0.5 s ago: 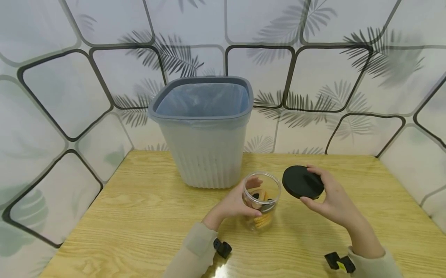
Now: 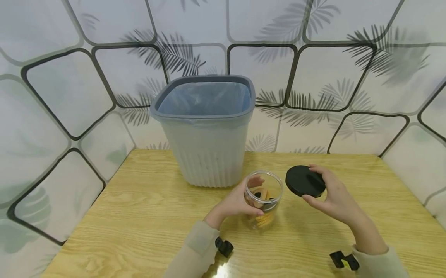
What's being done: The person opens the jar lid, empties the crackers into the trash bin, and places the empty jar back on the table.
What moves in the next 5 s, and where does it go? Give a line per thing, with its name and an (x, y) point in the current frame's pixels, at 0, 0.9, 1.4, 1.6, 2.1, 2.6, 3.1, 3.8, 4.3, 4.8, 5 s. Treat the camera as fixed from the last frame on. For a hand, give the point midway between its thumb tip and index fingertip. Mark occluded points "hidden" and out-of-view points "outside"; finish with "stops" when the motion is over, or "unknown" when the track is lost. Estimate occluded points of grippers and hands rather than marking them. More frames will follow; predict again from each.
round black jar lid: (305, 181) (301, 188) (300, 195) (300, 196) (301, 202) stops
right hand: (305, 181) (298, 186) (297, 195) (299, 196) (300, 203) (298, 197) (297, 164) (273, 121) (255, 107) (251, 101) (254, 95)

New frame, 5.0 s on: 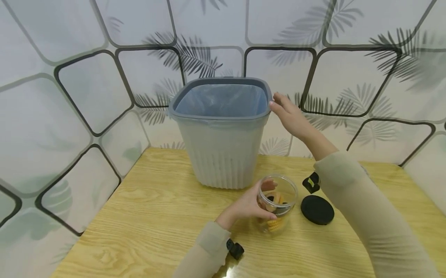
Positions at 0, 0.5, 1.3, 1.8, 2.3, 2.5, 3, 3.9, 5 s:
clear plastic jar: (276, 205) (275, 205) (252, 202) (211, 191) (163, 165) (147, 154) (130, 118) (168, 85) (184, 80)
bunch of yellow and dark crackers: (275, 212) (275, 212) (254, 207) (213, 197) (167, 174) (152, 164) (135, 132) (151, 94) (169, 77)
left hand: (275, 197) (275, 197) (253, 194) (210, 180) (162, 155) (148, 142) (131, 107) (185, 83) (208, 89)
right hand: (271, 98) (267, 100) (265, 105) (264, 105) unknown

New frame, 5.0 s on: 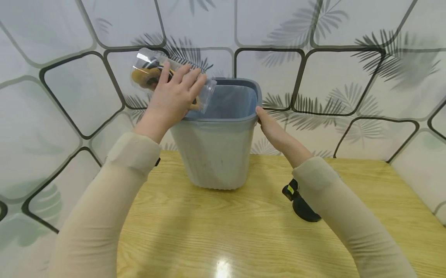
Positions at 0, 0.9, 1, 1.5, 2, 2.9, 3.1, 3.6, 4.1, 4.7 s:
clear plastic jar: (174, 80) (182, 78) (182, 78) (182, 78) (182, 78) (165, 86) (155, 86) (143, 95) (139, 100) (137, 113)

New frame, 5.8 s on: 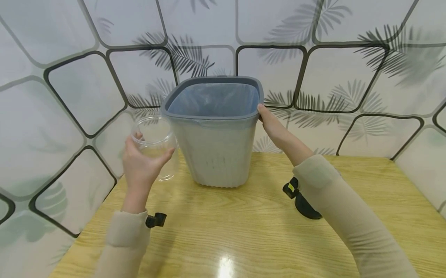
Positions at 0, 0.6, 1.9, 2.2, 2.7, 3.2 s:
clear plastic jar: (156, 148) (172, 166) (222, 178) (234, 182) (252, 186) (261, 192)
left hand: (159, 143) (174, 161) (222, 173) (235, 175) (253, 181) (261, 186)

